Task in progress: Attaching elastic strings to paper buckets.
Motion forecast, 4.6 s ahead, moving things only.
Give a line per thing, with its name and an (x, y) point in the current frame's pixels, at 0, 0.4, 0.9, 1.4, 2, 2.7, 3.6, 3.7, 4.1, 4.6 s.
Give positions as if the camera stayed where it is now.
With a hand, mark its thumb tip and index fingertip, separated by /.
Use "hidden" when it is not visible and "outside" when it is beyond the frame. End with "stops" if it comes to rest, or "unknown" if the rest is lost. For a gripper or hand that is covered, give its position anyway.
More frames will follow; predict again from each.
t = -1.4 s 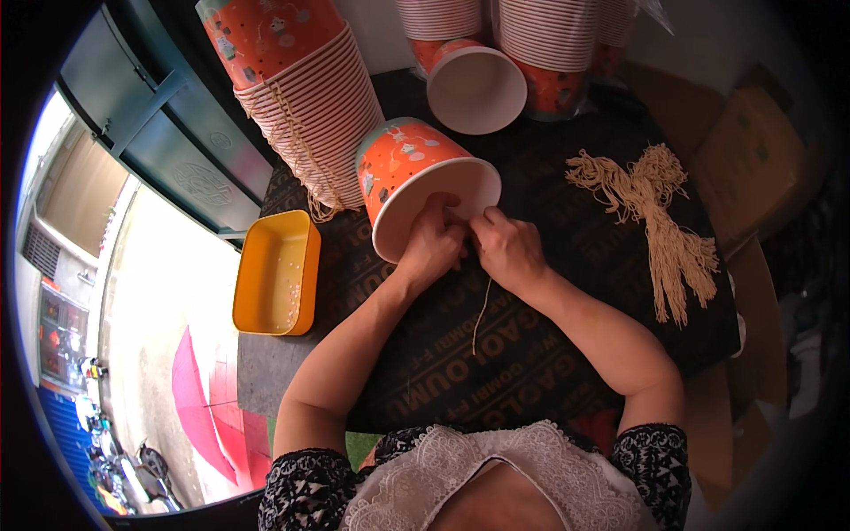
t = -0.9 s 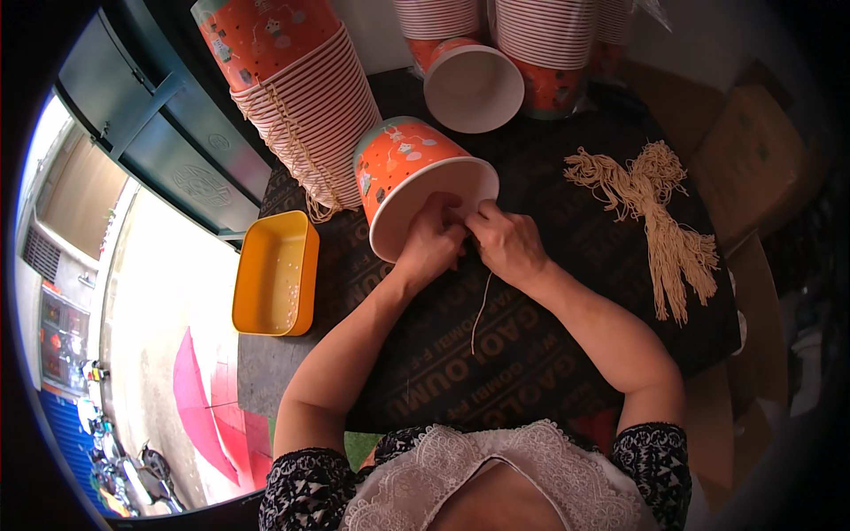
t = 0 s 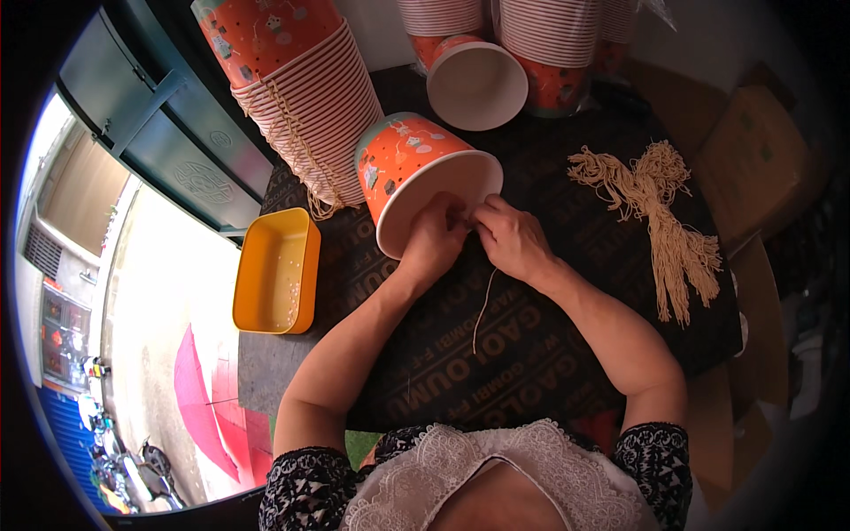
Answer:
orange paper bucket: (425, 181) (425, 180) (421, 181) (420, 182) (418, 181) (420, 180) (413, 266) (413, 275) (398, 198) (391, 201)
beige elastic string: (487, 291) (488, 290) (489, 287) (491, 281) (491, 281) (498, 270) (487, 233) (485, 227) (475, 197) (483, 189)
left hand: (461, 224)/(460, 208) (465, 219)/(464, 219) (469, 232)/(472, 225) (462, 225)/(465, 227) (461, 225)/(460, 227) (458, 222)/(454, 222) (429, 347)/(475, 304) (423, 350)/(443, 324) (404, 254)/(408, 243) (384, 252)/(394, 222)
right hand: (482, 224)/(479, 220) (482, 224)/(477, 221) (482, 223)/(482, 220) (488, 220)/(488, 218) (499, 228)/(486, 225) (493, 210)/(498, 207) (457, 192)/(465, 192) (453, 202)/(463, 202) (512, 206)/(520, 213) (521, 196)/(538, 243)

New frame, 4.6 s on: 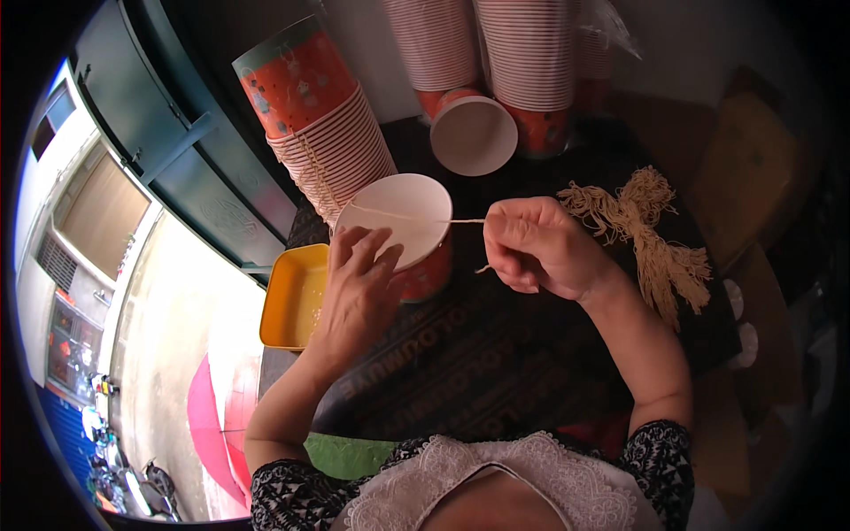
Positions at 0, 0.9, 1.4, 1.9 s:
beige elastic string: (462, 220) (437, 210) (452, 229) (473, 182)
left hand: (392, 278)/(400, 253) (469, 274)/(467, 276) (451, 257)/(452, 259) (420, 259)/(411, 247)
right hand: (490, 223)/(508, 259) (467, 231)/(456, 222) (469, 251)/(470, 251) (544, 163)/(540, 165)

